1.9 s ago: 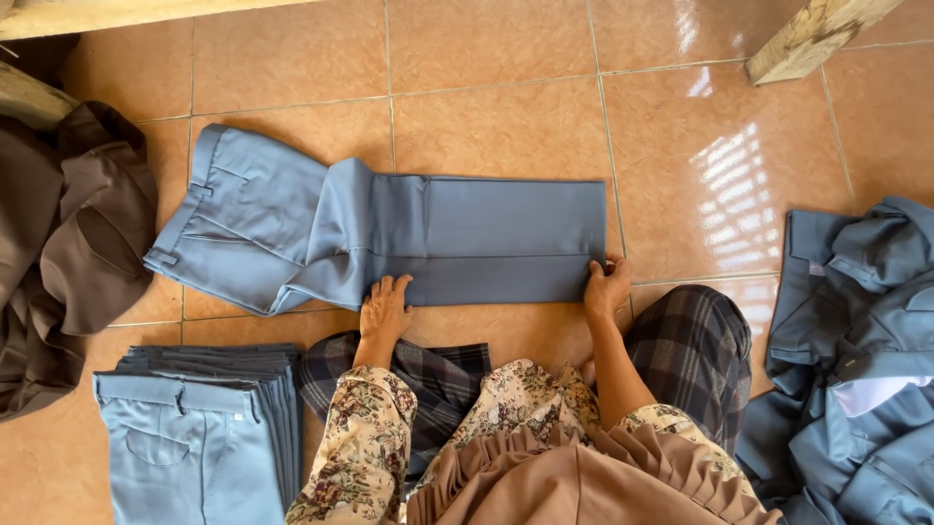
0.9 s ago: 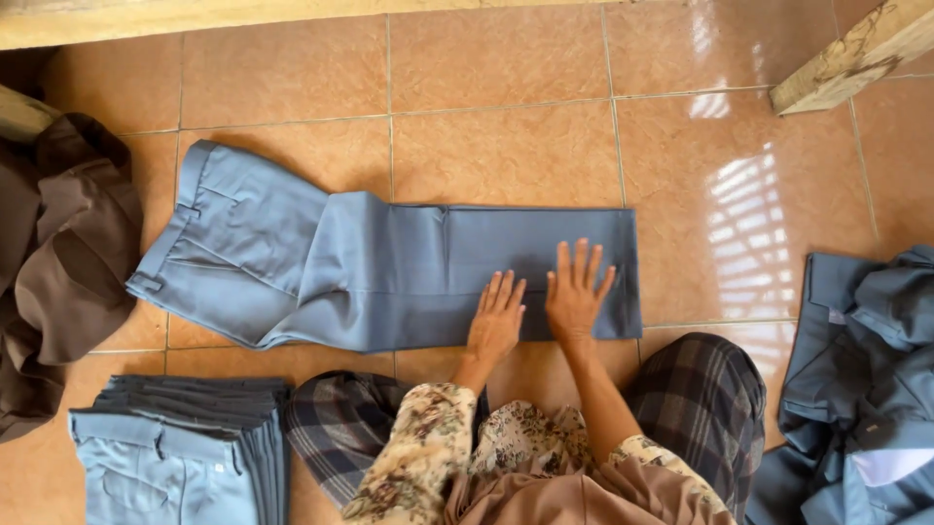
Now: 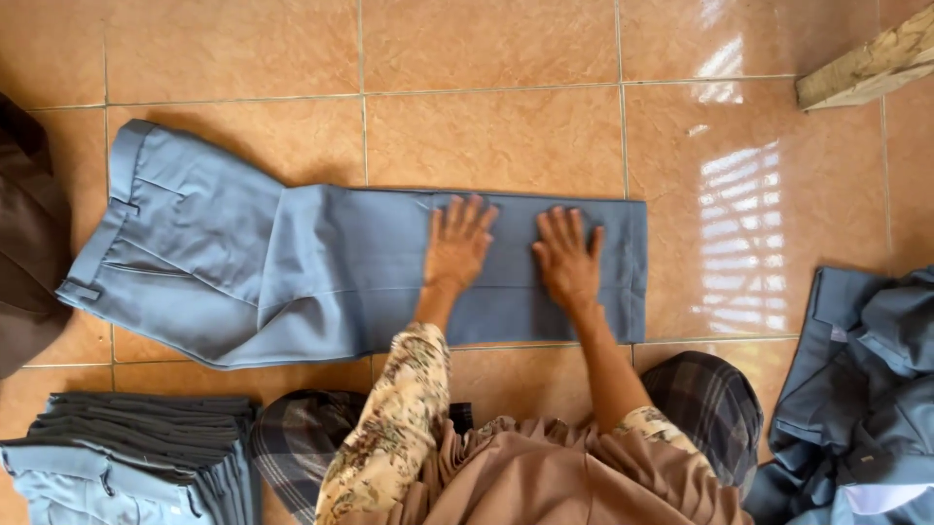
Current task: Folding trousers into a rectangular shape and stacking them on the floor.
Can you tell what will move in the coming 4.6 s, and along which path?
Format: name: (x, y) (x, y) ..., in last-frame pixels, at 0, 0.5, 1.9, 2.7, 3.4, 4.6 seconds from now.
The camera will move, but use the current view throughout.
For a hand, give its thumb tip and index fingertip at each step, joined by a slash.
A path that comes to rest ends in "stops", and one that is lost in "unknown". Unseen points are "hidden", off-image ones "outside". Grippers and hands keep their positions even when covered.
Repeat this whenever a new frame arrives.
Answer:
blue-grey trousers: (358, 267) (362, 266) (424, 276) (432, 288) (431, 274) (490, 288)
left hand: (486, 237)/(492, 208) (448, 266)/(433, 236) (398, 286)/(423, 291) (499, 297)/(493, 271) (461, 320)/(448, 290) (427, 318)/(414, 306)
right hand: (536, 245)/(540, 214) (610, 275)/(657, 247) (474, 317)/(479, 302) (520, 299)/(521, 277) (622, 301)/(645, 291) (498, 315)/(501, 286)

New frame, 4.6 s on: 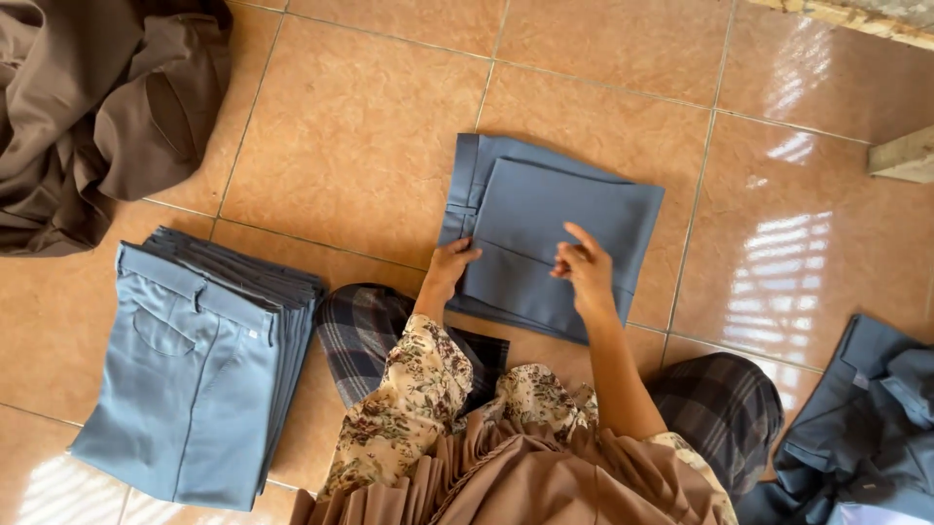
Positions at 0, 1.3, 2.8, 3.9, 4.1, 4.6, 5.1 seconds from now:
blue-grey trousers: (547, 238) (551, 242) (567, 228) (539, 255) (461, 261) (183, 406) (214, 397)
left hand: (485, 247)/(472, 238) (495, 244)/(487, 220) (565, 280)/(556, 315) (464, 300)/(464, 273) (359, 306)/(364, 260) (174, 518)/(148, 513) (230, 488)/(202, 488)
right hand: (560, 246)/(568, 225) (605, 277)/(625, 252) (592, 288)/(584, 299) (648, 226)/(644, 237) (564, 189)/(565, 170) (272, 353)/(292, 320) (281, 357)/(298, 324)

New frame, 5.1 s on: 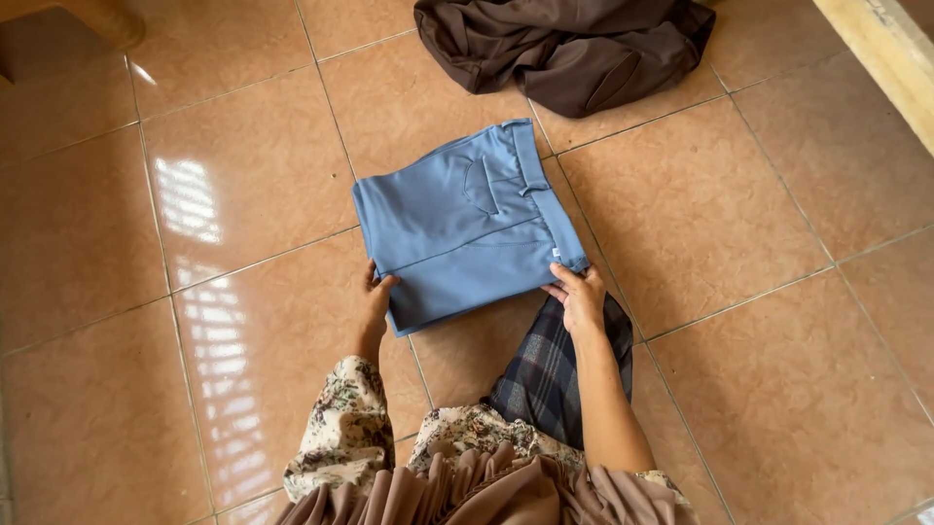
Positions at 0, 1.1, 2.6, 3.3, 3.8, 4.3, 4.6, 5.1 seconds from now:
left hand: (395, 280)/(376, 258) (579, 237)/(561, 200) outside outside outside outside outside outside
right hand: (554, 262)/(575, 256) (609, 252)/(638, 224) outside outside outside outside outside outside

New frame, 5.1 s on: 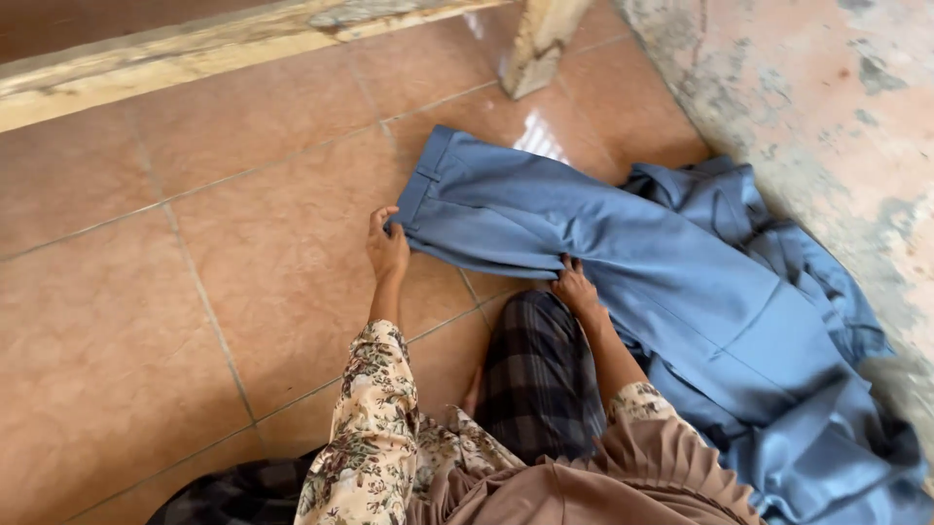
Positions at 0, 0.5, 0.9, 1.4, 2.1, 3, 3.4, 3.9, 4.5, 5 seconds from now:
blue-grey trousers: (664, 277) (479, 250) (312, 303) (273, 325) (239, 364) (243, 352) stops
left hand: (394, 221)/(395, 205) (202, 367)/(208, 348) (49, 494)/(20, 522) (185, 403)/(206, 419) (227, 383)/(177, 389) (355, 349)/(319, 326) stops
right hand: (556, 279)/(558, 276) (397, 292)/(386, 278) (252, 388)/(252, 376) (305, 373)/(296, 375) (475, 273)/(498, 247) (481, 256)/(484, 253) (470, 263)/(481, 256) (466, 275)/(471, 265) (479, 272)/(487, 259) (471, 241)/(478, 230)

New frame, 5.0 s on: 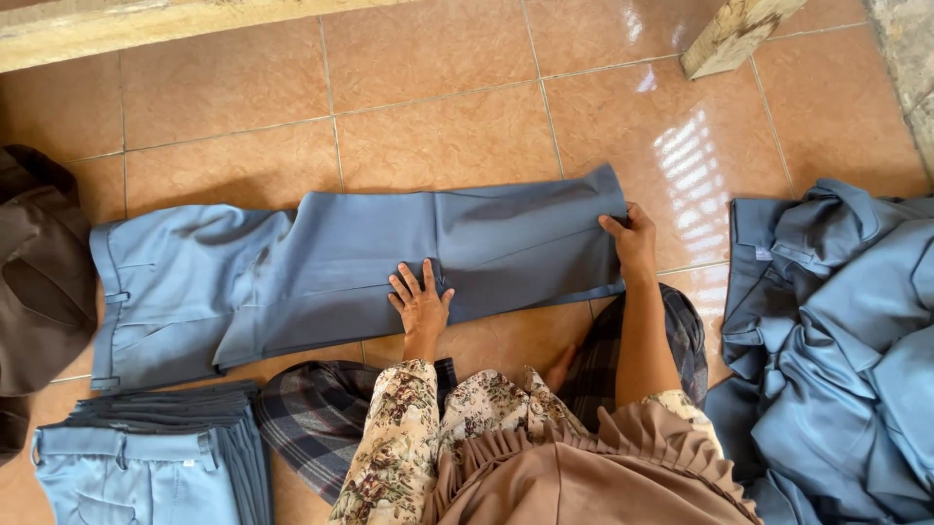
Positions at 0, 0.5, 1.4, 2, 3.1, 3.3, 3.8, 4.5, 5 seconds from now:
blue-grey trousers: (362, 268) (360, 267) (377, 262) (395, 272) (384, 277) (382, 274) (389, 269) (459, 250) (438, 253)
left hand: (451, 290)/(424, 261) (450, 290)/(423, 261) (470, 276)/(443, 249) (537, 273)/(541, 265) (432, 285)/(420, 261) (424, 282)/(410, 259) (423, 318)/(408, 290) (516, 333)/(494, 280) (528, 363)/(528, 353)
right hand: (598, 218)/(608, 207) (596, 235)/(610, 222) (621, 211)/(632, 190) (528, 200)/(546, 169) (510, 259)/(515, 230) (545, 240)/(567, 216) (551, 263)/(577, 233) (580, 293)/(579, 209) (424, 286)/(428, 256)

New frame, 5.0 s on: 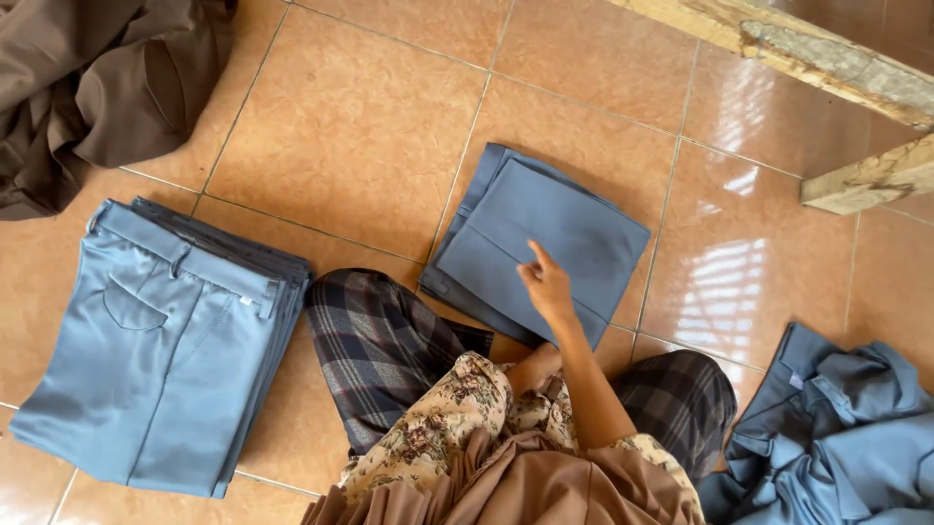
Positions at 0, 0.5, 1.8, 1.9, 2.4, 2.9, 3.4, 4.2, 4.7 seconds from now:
blue-grey trousers: (537, 245) (553, 249) (536, 256) (525, 258) (516, 213) (551, 235) stops
left hand: (574, 381)/(574, 372) (475, 253)/(461, 232) (470, 265)/(437, 264) (458, 274)/(453, 264) (570, 190)/(554, 151) (457, 248)/(443, 237) (454, 234)/(451, 227) (470, 206)/(455, 200) (494, 192)/(484, 187)
right hand: (521, 267)/(532, 243) (555, 323)/(572, 298) (525, 349)/(553, 300) (536, 345)/(554, 297) (542, 323)/(541, 310) (581, 325)/(601, 314) (585, 324)/(594, 320) (614, 258)/(623, 257) (640, 239)/(643, 241)

